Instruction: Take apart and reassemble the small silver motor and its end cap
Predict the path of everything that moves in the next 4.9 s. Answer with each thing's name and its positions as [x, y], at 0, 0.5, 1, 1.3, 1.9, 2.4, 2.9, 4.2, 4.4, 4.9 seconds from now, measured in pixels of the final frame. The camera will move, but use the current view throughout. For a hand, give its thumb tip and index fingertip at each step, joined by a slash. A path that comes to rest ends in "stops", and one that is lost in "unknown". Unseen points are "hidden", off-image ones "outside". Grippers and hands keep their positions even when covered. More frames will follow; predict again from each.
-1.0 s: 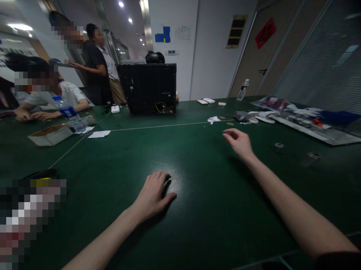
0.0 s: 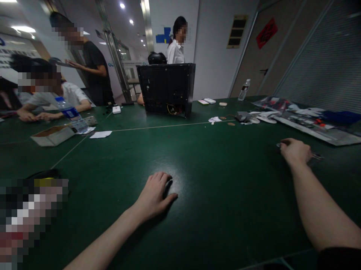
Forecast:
small silver cylindrical motor: [316, 157] [316, 157] [308, 140] [304, 130] [179, 185] [172, 184] [174, 189] stops
left hand: [177, 194]/[174, 180] [176, 194]/[173, 181] [175, 194]/[172, 181] [175, 195]/[173, 181] [177, 202]/[174, 181] stops
right hand: [281, 145]/[282, 143] [281, 145]/[288, 139] [295, 148]/[310, 145] [289, 134]/[302, 126] [184, 190]/[172, 177] [173, 191]/[169, 181] [174, 183]/[173, 178] [175, 183]/[173, 178] [175, 187]/[173, 178] [176, 194]/[173, 178]

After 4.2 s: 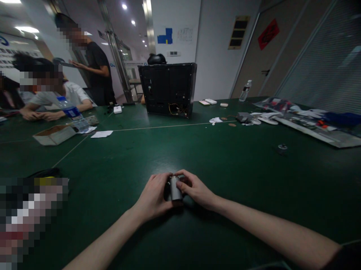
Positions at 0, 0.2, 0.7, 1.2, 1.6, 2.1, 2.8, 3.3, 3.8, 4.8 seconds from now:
left hand: [180, 203]/[176, 177] [181, 203]/[176, 177] [179, 203]/[175, 177] [176, 198]/[175, 176] [176, 196]/[173, 175] [173, 191]/[173, 182] [172, 191]/[175, 186] [171, 190]/[175, 187] [170, 188]/[174, 187] [175, 200]/[175, 176]
right hand: [176, 184]/[174, 179] [176, 187]/[174, 179] [176, 195]/[173, 179] [175, 196]/[173, 178] [175, 199]/[171, 178] [177, 198]/[172, 178] [177, 199]/[171, 182] [176, 199]/[170, 183] [178, 199]/[170, 187] [174, 190]/[174, 176]

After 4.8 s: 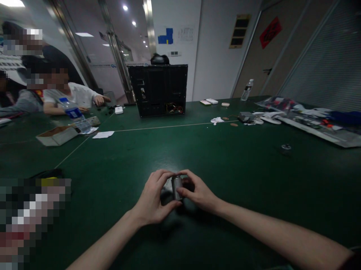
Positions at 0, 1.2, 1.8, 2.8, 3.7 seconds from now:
left hand: [178, 201]/[178, 177] [173, 185]/[174, 176] [170, 183]/[172, 176] [177, 195]/[175, 181] [178, 196]/[177, 186]
right hand: [177, 192]/[176, 177] [179, 192]/[174, 183] [178, 202]/[173, 176] [184, 194]/[175, 179] [181, 179]/[180, 180]

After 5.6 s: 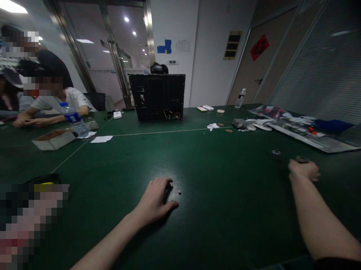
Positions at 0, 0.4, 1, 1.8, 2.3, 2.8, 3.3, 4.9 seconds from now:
tiny metal end cap: [180, 192] [180, 192] [180, 188] [180, 182] [181, 184] [178, 184] [180, 186] hidden

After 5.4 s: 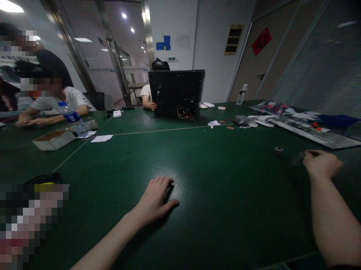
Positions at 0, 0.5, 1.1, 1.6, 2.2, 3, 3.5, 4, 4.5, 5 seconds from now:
small silver cylindrical motor: [279, 151] [279, 151] [230, 168] [172, 188] [174, 194] [176, 187] [179, 183] [180, 186] stops
left hand: [179, 202]/[176, 184] [179, 201]/[176, 184] [178, 202]/[175, 185] [177, 204]/[174, 184] [176, 202]/[174, 190] [176, 193]/[177, 191] [176, 190]/[177, 190] [179, 199]/[177, 187] [174, 186]/[178, 183] [173, 179]/[176, 180]
right hand: [308, 154]/[305, 154] [284, 148]/[289, 142] [253, 146]/[253, 139] [177, 196]/[166, 179] [181, 200]/[173, 192] [181, 213]/[173, 183] [183, 194]/[179, 179] [181, 199]/[177, 178] [182, 195]/[177, 177] [183, 196]/[174, 179]

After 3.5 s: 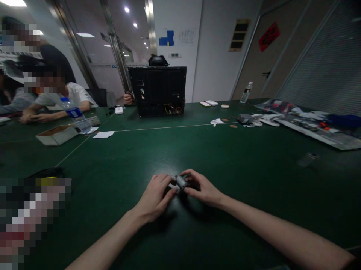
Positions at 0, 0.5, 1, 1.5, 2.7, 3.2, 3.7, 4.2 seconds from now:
left hand: [177, 188]/[178, 188] [180, 198]/[178, 186] [175, 184]/[179, 182] [174, 178]/[177, 178] [169, 181]/[177, 178] [171, 180]/[177, 177] [174, 185]/[179, 177] [172, 181]/[177, 175]
right hand: [184, 193]/[180, 178] [182, 198]/[178, 176] [183, 194]/[178, 175] [184, 195]/[175, 177] [182, 195]/[171, 182] [181, 192]/[174, 175] [186, 175]/[176, 181] [181, 199]/[176, 173]

